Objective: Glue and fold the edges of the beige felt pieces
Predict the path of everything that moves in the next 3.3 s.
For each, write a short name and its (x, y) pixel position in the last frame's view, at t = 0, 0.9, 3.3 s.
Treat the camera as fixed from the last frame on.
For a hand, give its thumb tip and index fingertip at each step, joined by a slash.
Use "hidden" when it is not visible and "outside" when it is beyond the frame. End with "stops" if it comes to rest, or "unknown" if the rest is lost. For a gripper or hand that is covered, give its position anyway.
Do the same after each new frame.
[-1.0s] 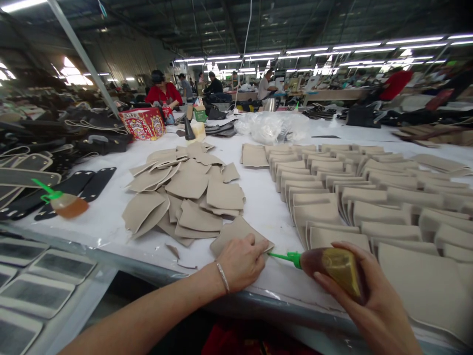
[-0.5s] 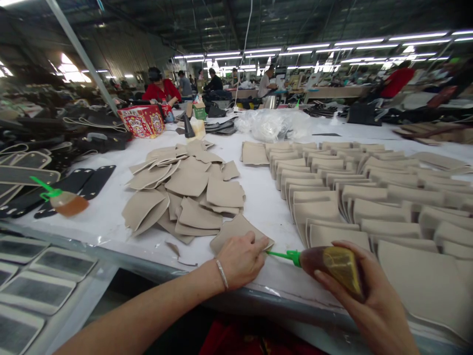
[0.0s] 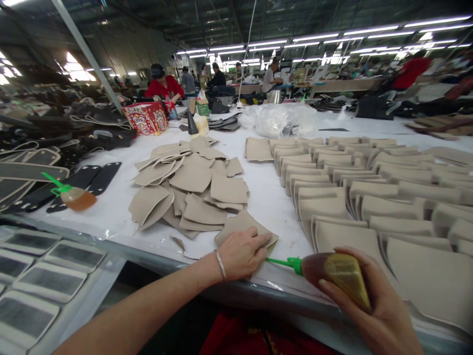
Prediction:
glue squeeze bottle with green nozzle: (334, 277) (333, 288) hidden
beige felt piece: (245, 235) (246, 237) (250, 244)
left hand: (264, 248)/(272, 239) (264, 248)/(271, 239) (246, 229)/(246, 217)
right hand: (323, 273)/(333, 255) (323, 288)/(332, 266) unknown

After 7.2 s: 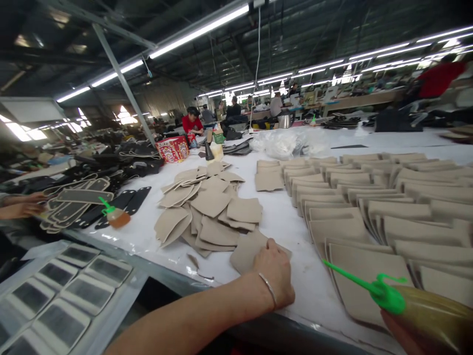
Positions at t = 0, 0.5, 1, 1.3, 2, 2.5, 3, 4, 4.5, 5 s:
glue squeeze bottle with green nozzle: hidden (435, 321) (377, 284) (343, 268) (336, 266) (339, 270) (336, 277) (336, 294) (340, 292) (339, 298)
left hand: (284, 289)/(276, 258) (268, 266)/(270, 258) (269, 254)/(284, 251) (268, 254)/(283, 250) (272, 255)/(283, 251) (270, 260)/(281, 253) (267, 260)/(278, 252) (268, 263)/(276, 254) stops

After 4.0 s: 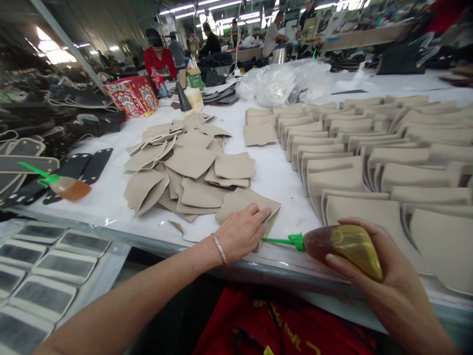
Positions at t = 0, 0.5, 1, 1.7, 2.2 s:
glue squeeze bottle with green nozzle: (341, 248) (346, 245) (344, 251) (346, 225) (347, 226)
right hand: (329, 253)/(340, 227) (333, 248)/(345, 223) (329, 255)/(342, 233) (334, 229)/(354, 207) (333, 229)/(351, 207)

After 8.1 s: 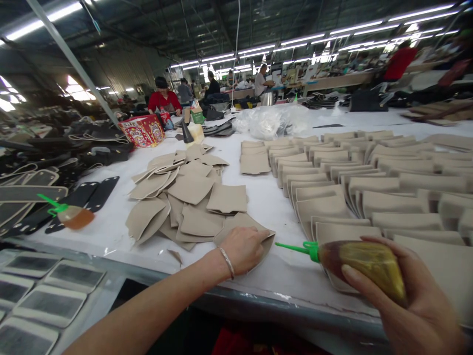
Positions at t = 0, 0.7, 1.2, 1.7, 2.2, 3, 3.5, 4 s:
glue squeeze bottle with green nozzle: (361, 268) (335, 258) (333, 257) (326, 275) (326, 276) (321, 288) (334, 274) (330, 270)
right hand: (342, 262)/(358, 242) (316, 257)/(335, 235) (320, 257)/(339, 237) (316, 266)/(327, 247) (316, 283)/(328, 257) (315, 280)/(323, 258) (323, 274)/(335, 251) (321, 270)/(335, 248)

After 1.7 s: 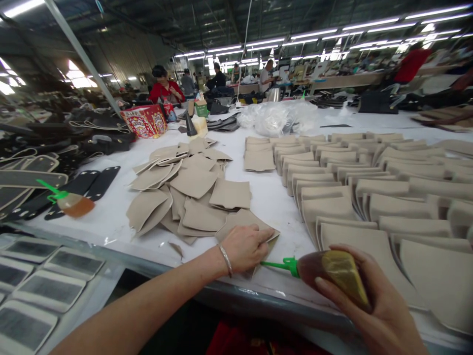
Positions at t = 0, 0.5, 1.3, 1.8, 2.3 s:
glue squeeze bottle with green nozzle: (333, 276) (332, 278) (327, 289) (340, 276) (337, 272)
right hand: (323, 267)/(333, 249) (321, 284)/(334, 258) (322, 281)/(329, 259) (329, 276)/(342, 253) (328, 272)/(342, 250)

